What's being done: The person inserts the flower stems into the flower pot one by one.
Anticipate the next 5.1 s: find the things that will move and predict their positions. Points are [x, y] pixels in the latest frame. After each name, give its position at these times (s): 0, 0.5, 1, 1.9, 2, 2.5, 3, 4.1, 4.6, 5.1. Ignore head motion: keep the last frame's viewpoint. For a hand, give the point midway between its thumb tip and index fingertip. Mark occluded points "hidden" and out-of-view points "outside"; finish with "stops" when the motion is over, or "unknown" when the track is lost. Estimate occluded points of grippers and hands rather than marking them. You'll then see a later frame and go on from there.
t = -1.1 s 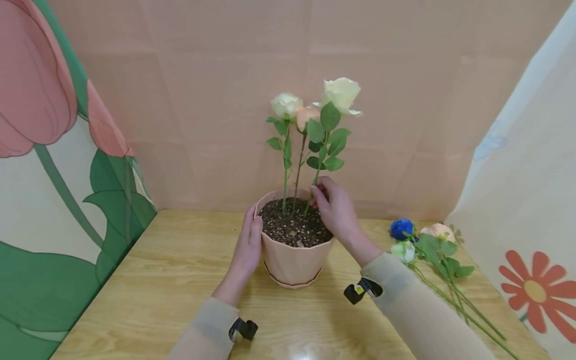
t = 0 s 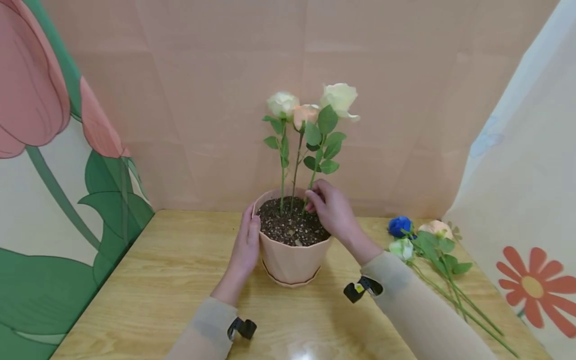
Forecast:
right hand: [319, 195] [320, 192] [320, 187] [351, 192] [359, 194] [397, 205] [423, 218] [445, 260] stops

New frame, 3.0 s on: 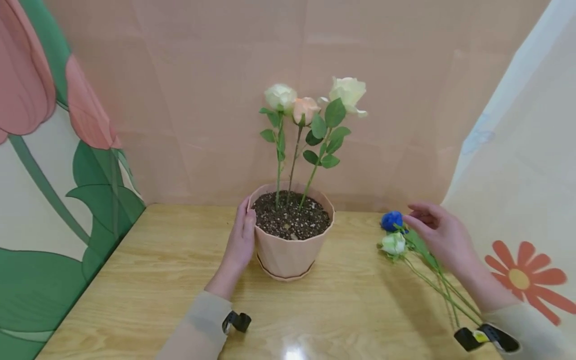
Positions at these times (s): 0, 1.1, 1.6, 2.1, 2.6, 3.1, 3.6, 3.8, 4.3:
right hand: [416, 213] [437, 254] [436, 253] [435, 254] [437, 258] [436, 259] [436, 254] [434, 256] [437, 269]

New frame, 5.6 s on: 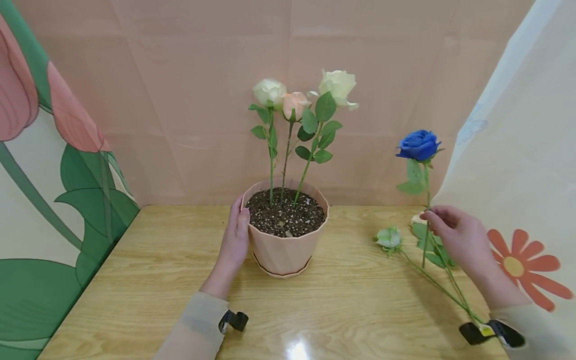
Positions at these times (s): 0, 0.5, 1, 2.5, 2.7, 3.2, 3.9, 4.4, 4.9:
blue rose with leafy stem: [419, 147] [437, 118] [445, 85] [342, 84] [343, 90] [338, 102] [346, 110] [352, 110] [355, 112]
right hand: [435, 214] [421, 197] [405, 178] [329, 162] [327, 165] [323, 174] [321, 178] [324, 178] [326, 177]

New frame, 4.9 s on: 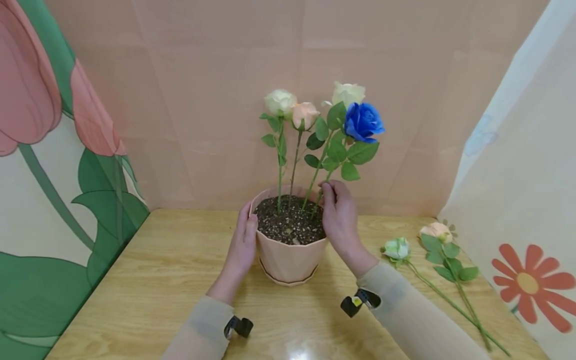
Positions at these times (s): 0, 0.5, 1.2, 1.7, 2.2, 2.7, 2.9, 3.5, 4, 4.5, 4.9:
blue rose with leafy stem: [364, 122] [373, 125] [336, 125] [343, 122] [359, 124] [377, 128] stops
right hand: [334, 185] [335, 185] [325, 189] [325, 190] [328, 187] [336, 187] [336, 187] [349, 190] [389, 198] [425, 215] [440, 234]

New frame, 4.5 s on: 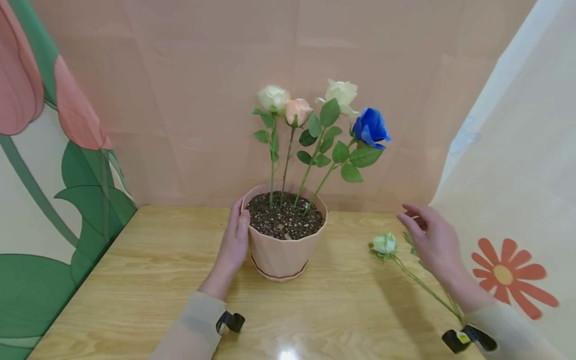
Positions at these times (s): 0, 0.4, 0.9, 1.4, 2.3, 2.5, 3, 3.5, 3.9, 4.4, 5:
pale green rose with bare stem: [383, 245] [383, 245] [383, 245] [383, 245] [385, 245] [384, 245] [395, 225] [418, 190] [440, 166] [462, 134] [397, 103]
right hand: [412, 211] [426, 229] [425, 253] [425, 273] [431, 282] [431, 282] [433, 268] [433, 244] [435, 226] [431, 211] [373, 194]

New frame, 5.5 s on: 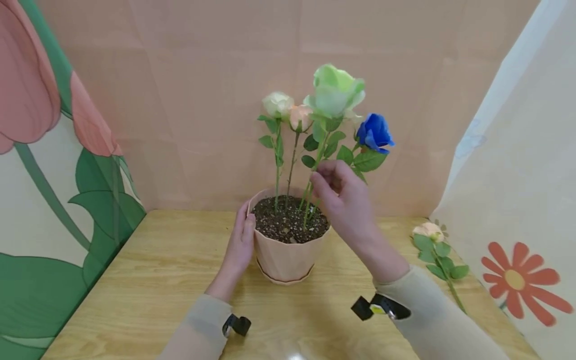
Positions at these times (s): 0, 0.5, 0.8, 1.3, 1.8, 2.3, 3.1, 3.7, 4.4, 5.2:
pale green rose with bare stem: [335, 93] [310, 102] [299, 113] [291, 123] [286, 130] stops
right hand: [324, 175] [302, 169] [297, 174] [292, 182] [291, 189] [291, 191] [290, 182] [298, 180] [326, 202] [377, 223]

